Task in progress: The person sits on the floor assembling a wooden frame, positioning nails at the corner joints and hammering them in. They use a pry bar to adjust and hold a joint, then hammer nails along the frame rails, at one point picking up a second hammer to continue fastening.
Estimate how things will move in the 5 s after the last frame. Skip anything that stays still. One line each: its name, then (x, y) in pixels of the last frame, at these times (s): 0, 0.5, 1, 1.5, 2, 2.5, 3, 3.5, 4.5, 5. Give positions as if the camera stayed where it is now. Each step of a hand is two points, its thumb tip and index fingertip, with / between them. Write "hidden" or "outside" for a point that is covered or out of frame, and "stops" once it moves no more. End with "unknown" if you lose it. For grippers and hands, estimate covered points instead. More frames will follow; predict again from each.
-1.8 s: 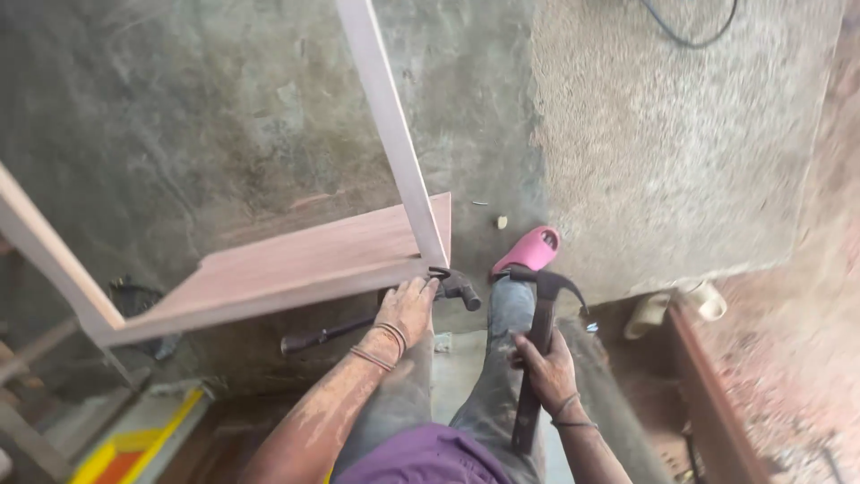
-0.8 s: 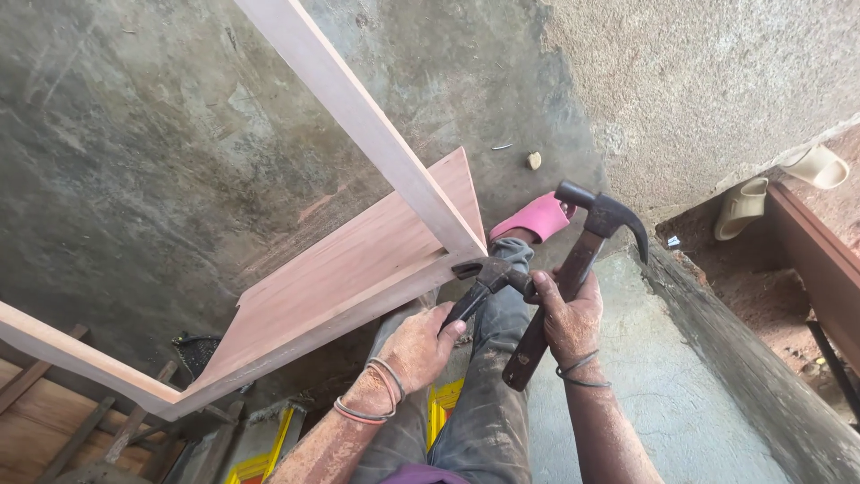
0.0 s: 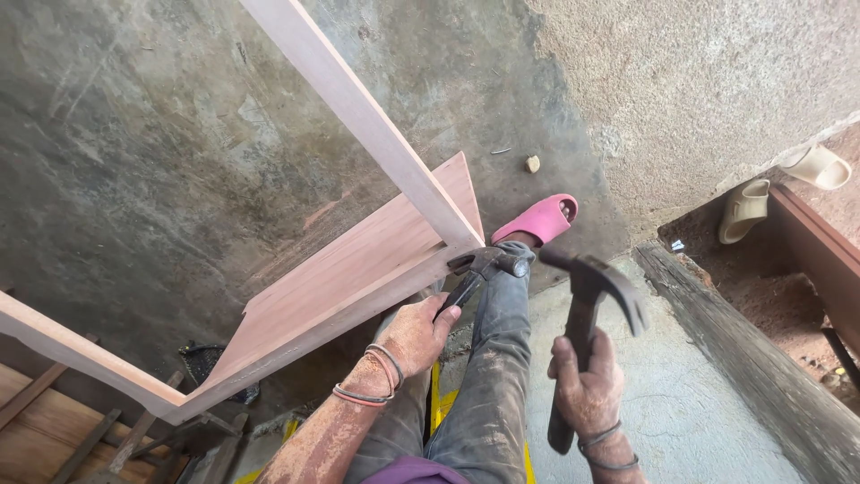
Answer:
claw hammer with black handle: (460, 293) (458, 293) (458, 292) (454, 293) (452, 290) (444, 295) (406, 362) (424, 332) (489, 321) (522, 338)
claw hammer with brown wooden handle: (578, 343) (658, 373) (646, 369) (613, 355) (589, 348) (593, 268) (570, 224) (554, 200) stops
left hand: (455, 309)/(448, 301) (455, 306)/(449, 297) (453, 308)/(447, 302) (450, 309)/(445, 301) (448, 306)/(442, 302) (441, 316)/(426, 305) (323, 445)/(340, 411) (293, 307)/(318, 308) (409, 292)/(390, 253) (429, 287)/(436, 278)
right hand: (557, 339)/(568, 335) (585, 358)/(598, 347) (615, 361)/(625, 354) (575, 349)/(584, 343) (555, 339)/(566, 341) (578, 274)/(597, 257) (550, 254)/(566, 243) (391, 345)/(386, 364) (442, 351)/(437, 362) (453, 381)/(450, 388)

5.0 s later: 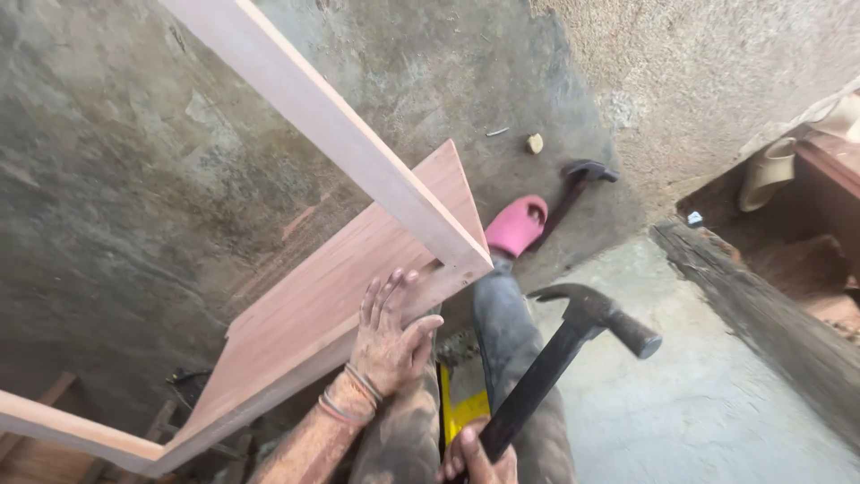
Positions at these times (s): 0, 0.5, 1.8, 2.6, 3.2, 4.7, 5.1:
claw hammer with black handle: (540, 376) (482, 346) (415, 363) (460, 349) (458, 355) (454, 349) (451, 348)
claw hammer with brown wooden handle: (564, 204) (564, 204) (585, 215) (639, 373) (596, 432) (580, 438) (601, 454)
left hand: (431, 334)/(438, 325) (486, 394)/(472, 331) (426, 411)/(407, 356) (452, 389)/(442, 332) (450, 399)/(444, 343) (450, 388)/(439, 333) (445, 388)/(434, 331)
right hand: (467, 435)/(464, 441) (448, 361)/(430, 367) (555, 224)/(570, 228) (583, 379)/(583, 351) (582, 426)/(578, 399) (567, 421)/(569, 396) (580, 436)/(583, 406)

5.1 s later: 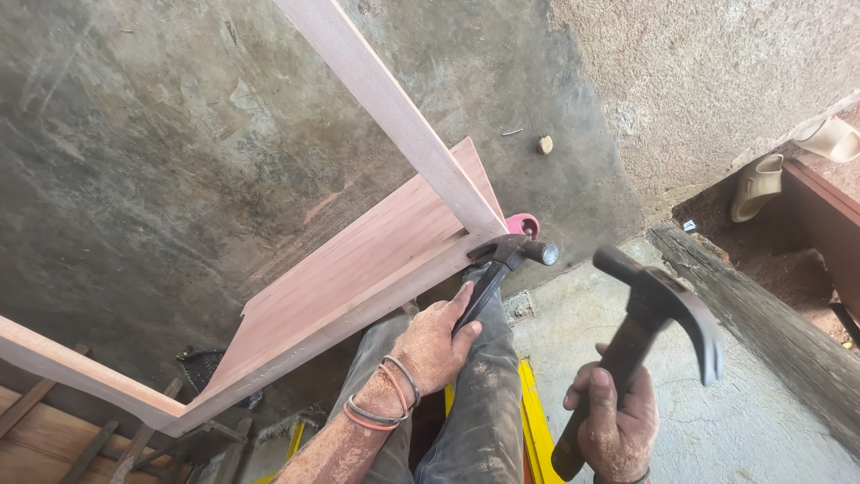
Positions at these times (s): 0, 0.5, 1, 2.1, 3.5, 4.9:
claw hammer with black handle: (481, 296) (482, 295) (480, 296) (474, 298) (412, 316) (646, 256)
claw hammer with brown wooden handle: (621, 359) (663, 363) (646, 357) (639, 355) (494, 355) (457, 309)
left hand: (476, 328)/(466, 282) (477, 329)/(466, 282) (476, 329)/(465, 284) (468, 331)/(456, 287) (483, 308)/(434, 235) (678, 281)/(620, 235)
right hand: (597, 371)/(599, 350) (624, 371)/(621, 351) (611, 362)/(607, 354) (602, 358)/(598, 357) (472, 359)/(472, 348) (455, 313)/(444, 301)

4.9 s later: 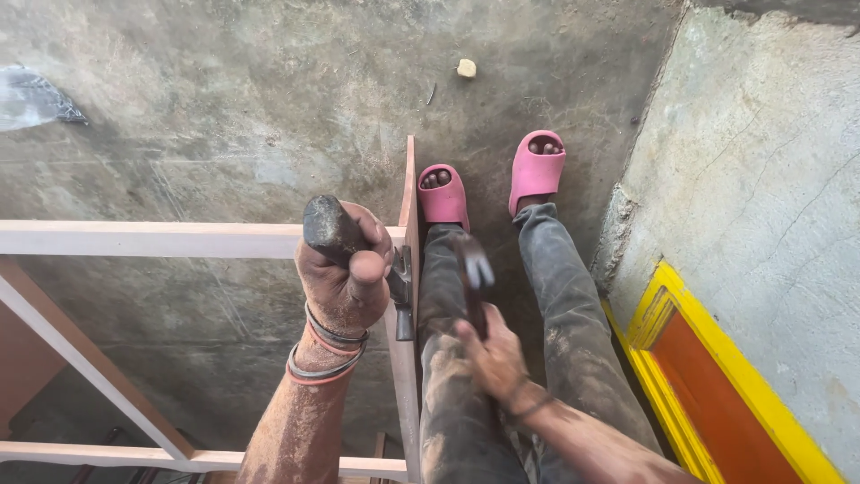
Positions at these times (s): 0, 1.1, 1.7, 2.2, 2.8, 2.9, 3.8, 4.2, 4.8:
claw hammer with black handle: (365, 258) (345, 241) (355, 250) (358, 234) (365, 219) (366, 218) (367, 226) (369, 212) (379, 204)
claw hammer with brown wooden handle: (477, 316) (457, 403) (456, 404) (456, 419) (452, 430) (451, 431) (458, 459) (456, 469) (451, 480)
left hand: (372, 276)/(374, 235) (369, 214)/(358, 220) (388, 225)/(370, 239) (383, 201)/(369, 215) (391, 186)/(377, 200) (390, 187)/(376, 200) (389, 192)/(377, 202) (397, 173)/(381, 189) (409, 169)/(392, 187)
right hand: (457, 330)/(472, 311) (472, 423)/(468, 387) (469, 426)/(465, 389) (470, 439)/(465, 399) (470, 452)/(462, 408) (471, 447)/(465, 402) (489, 455)/(468, 418) (483, 476)/(462, 438) (481, 481)/(465, 438)

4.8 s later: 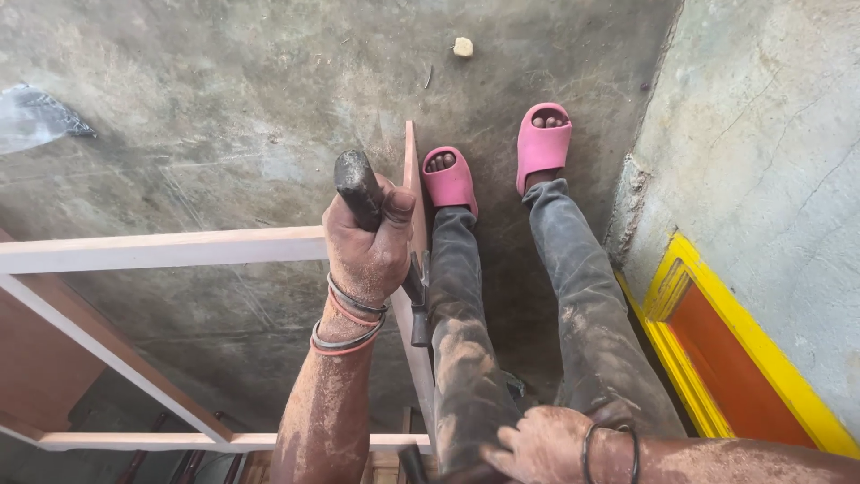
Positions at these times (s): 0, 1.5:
claw hammer with black handle: (384, 231) (369, 271)
claw hammer with brown wooden handle: (477, 473) (483, 446)
left hand: (411, 196)/(396, 211) (388, 232)/(380, 245)

